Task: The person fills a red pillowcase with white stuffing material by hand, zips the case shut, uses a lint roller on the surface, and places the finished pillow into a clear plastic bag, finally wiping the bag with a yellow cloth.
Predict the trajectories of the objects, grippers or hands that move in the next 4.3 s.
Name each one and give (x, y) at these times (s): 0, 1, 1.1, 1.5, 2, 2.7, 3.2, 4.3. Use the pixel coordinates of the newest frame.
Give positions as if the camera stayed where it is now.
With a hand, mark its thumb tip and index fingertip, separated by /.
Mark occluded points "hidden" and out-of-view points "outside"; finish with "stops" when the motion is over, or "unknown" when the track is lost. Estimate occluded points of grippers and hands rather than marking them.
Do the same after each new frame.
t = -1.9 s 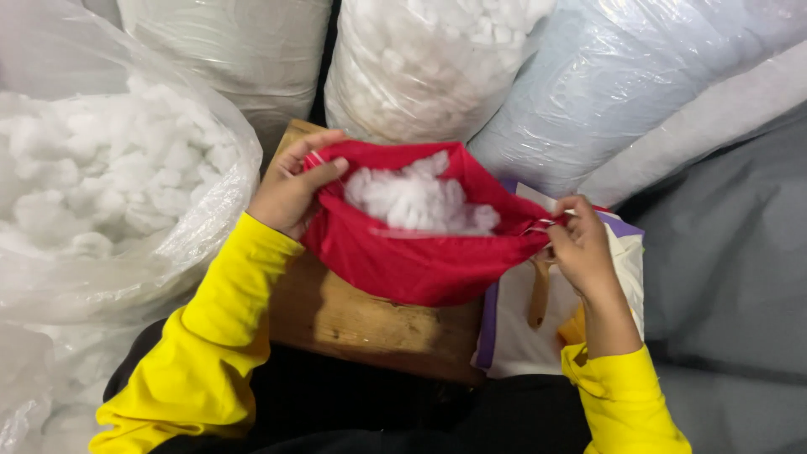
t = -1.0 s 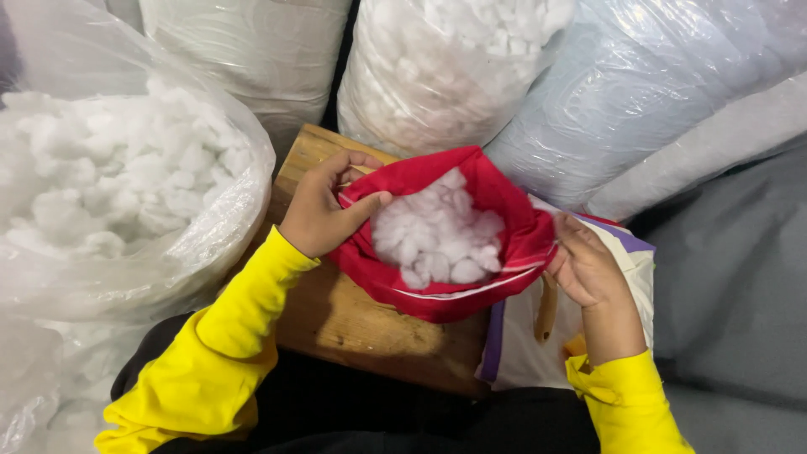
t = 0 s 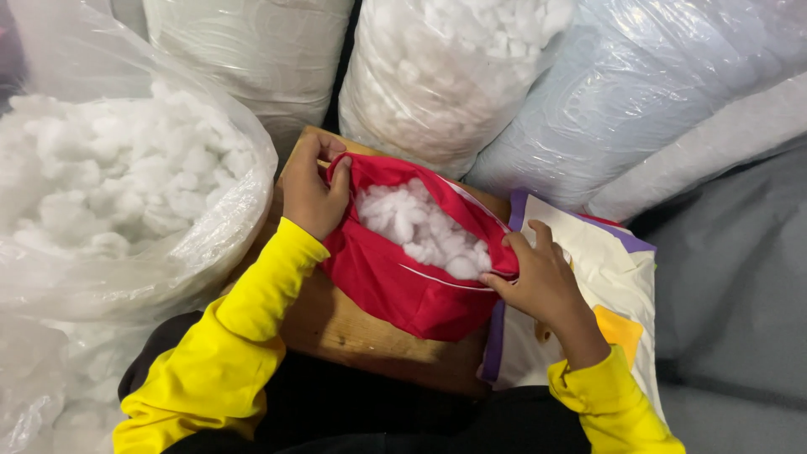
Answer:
red pillowcase: (416, 250) (420, 244) (421, 245) (417, 255) (422, 270) (426, 273) (422, 270) (426, 261)
left hand: (347, 160)/(342, 151) (436, 249)/(441, 229) (435, 256)/(431, 247) (424, 266)/(428, 235) (398, 258)/(422, 242) (416, 269)/(426, 241) (421, 266)/(428, 238) (115, 174)/(67, 131)
right hand: (488, 279)/(507, 245) (481, 245)/(454, 237) (441, 245)/(426, 230) (474, 235)/(465, 216) (470, 302)/(457, 281) (429, 280)/(425, 254) (470, 252)/(459, 227) (214, 219)/(196, 204)

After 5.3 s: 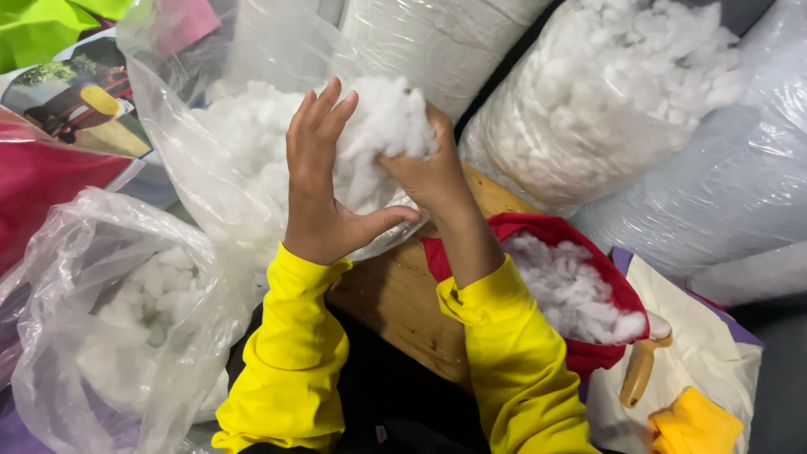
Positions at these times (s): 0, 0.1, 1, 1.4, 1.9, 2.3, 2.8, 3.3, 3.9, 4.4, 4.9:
red pillowcase: (561, 293) (561, 293) (561, 293) (561, 293) (561, 293) (561, 293) (561, 293) (561, 293) (561, 293) (520, 306) (535, 304)
handful of white stuffing: (378, 136) (406, 132) (565, 276) (562, 281) (555, 277) (551, 277) (550, 286) (550, 285) (562, 282) hidden hidden
left hand: (426, 217)/(354, 98) (450, 235)/(368, 102) (537, 256)/(546, 236) (557, 266)/(568, 240) (553, 244)/(547, 228) (569, 246)/(567, 249) (531, 332)/(559, 274) (527, 301)/(550, 240) (549, 311)/(561, 240) (504, 281)/(491, 267) (513, 331)/(557, 267)
right hand: (381, 157)/(403, 100) (418, 157)/(451, 107) (608, 300)/(611, 271) (592, 309)/(589, 287) (578, 302)/(591, 265) (549, 288)/(554, 277) (538, 319)/(553, 286) (555, 317)/(565, 269) (602, 317)/(590, 301) (565, 333)/(553, 308) (532, 327)/(530, 305)

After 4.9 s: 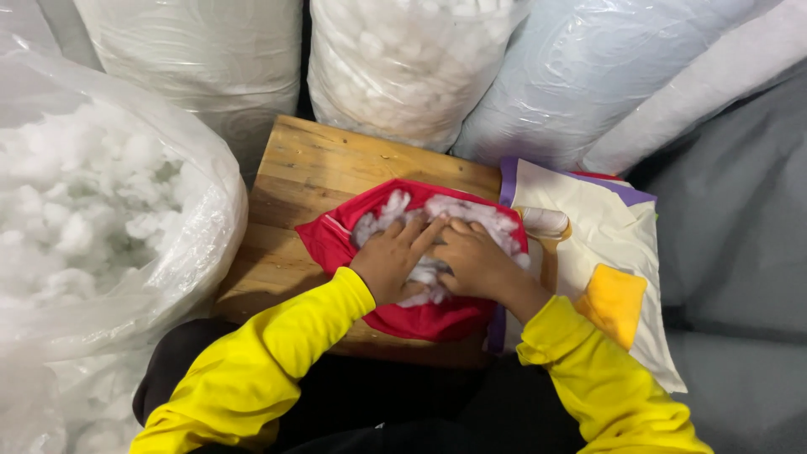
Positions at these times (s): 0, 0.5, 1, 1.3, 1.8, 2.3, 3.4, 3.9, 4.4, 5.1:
red pillowcase: (422, 262) (423, 263) (416, 252) (421, 266) (417, 265) (422, 260) (427, 263) (420, 248) (433, 230) (432, 230)
left hand: (421, 291)/(439, 214) (415, 257)/(391, 250) (406, 277)/(401, 244) (406, 267)/(413, 242) (404, 249)/(411, 226) (428, 269)/(435, 245) (350, 219)/(319, 178) (372, 197)/(364, 180) (324, 169)/(337, 150) (289, 166)/(292, 126)
right hand: (439, 280)/(432, 258) (532, 227)/(515, 230) (457, 272)/(435, 255) (473, 263)/(460, 245) (415, 303)/(411, 295) (442, 272)/(438, 243) (517, 242)/(524, 232) (511, 227)/(504, 216) (553, 205)/(559, 201) (589, 206)/(592, 192)

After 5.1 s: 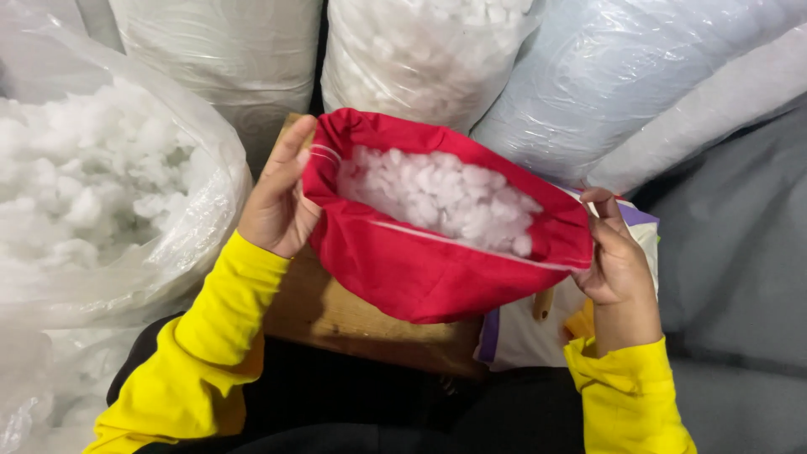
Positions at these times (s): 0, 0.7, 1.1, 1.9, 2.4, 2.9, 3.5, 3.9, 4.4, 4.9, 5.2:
red pillowcase: (435, 224) (439, 252) (396, 262) stops
handful of white stuffing: hidden hidden hidden (99, 179) (112, 129) (182, 45) (414, 169) (431, 200) (396, 190) (407, 203) (420, 212)
left hand: (304, 154)/(310, 118) (372, 199)/(358, 171) outside (130, 216)/(87, 180) (117, 191)/(74, 142) (55, 183)/outside (448, 213)/(431, 157) (426, 221)/(415, 182) (393, 201)/(384, 169) (396, 228)/(373, 180) (415, 235)/(405, 186)
right hand: (589, 215)/(593, 201) (547, 214)/(538, 202) (397, 240)/(395, 205) (130, 216)/(133, 193) (149, 151)/(141, 127) (155, 152)/(168, 104) (410, 240)/(435, 203) (462, 260)/(460, 241) (417, 250)/(440, 189) (426, 264)/(429, 236) (466, 244)/(445, 247)

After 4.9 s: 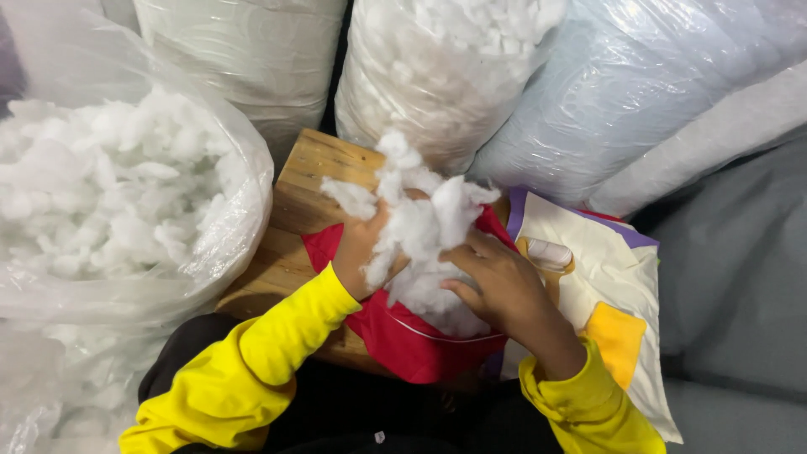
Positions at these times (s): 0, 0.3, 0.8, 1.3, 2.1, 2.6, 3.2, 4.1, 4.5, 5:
handful of white stuffing: (422, 224) (436, 235) (449, 255) (444, 263) (436, 261) (440, 271) (431, 268) (442, 263) hidden hidden
left hand: (411, 249)/(389, 202) (431, 258)/(423, 209) (450, 276)/(444, 251) (424, 288)/(454, 251) (404, 261)/(429, 206) (418, 275)/(447, 243) (400, 250)/(405, 244) (422, 286)/(408, 274) (410, 283)/(407, 268) (427, 276)/(433, 255)
right hand: (442, 287)/(444, 258) (482, 267)/(462, 270) (466, 265)/(468, 255) (440, 301)/(439, 279) (452, 288)/(451, 284) (459, 269)/(460, 274) (437, 290)/(429, 266) (447, 285)/(443, 263) (426, 297)/(418, 257) (446, 312)/(434, 280)

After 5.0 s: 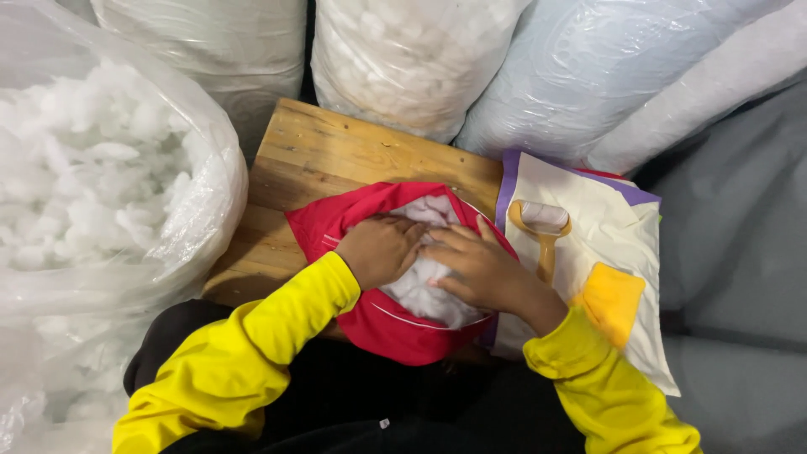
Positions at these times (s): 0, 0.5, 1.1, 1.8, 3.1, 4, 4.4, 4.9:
red pillowcase: (406, 272) (420, 267) (440, 239) (448, 245) (376, 241) (434, 244) (424, 331) (442, 194)
left hand: (417, 247)/(422, 225) (347, 214)/(333, 194) (317, 167)/(328, 148) (308, 163)/(322, 154) (486, 294)/(495, 283) (282, 159)/(277, 164) (352, 278)/(321, 254) (378, 183)/(363, 145)
right hand: (436, 282)/(425, 251) (515, 257)/(497, 256) (585, 241)/(574, 224) (625, 248)/(629, 216) (504, 301)/(510, 287) (678, 228)/(704, 213) (538, 219)/(519, 208) (500, 224)/(527, 165)

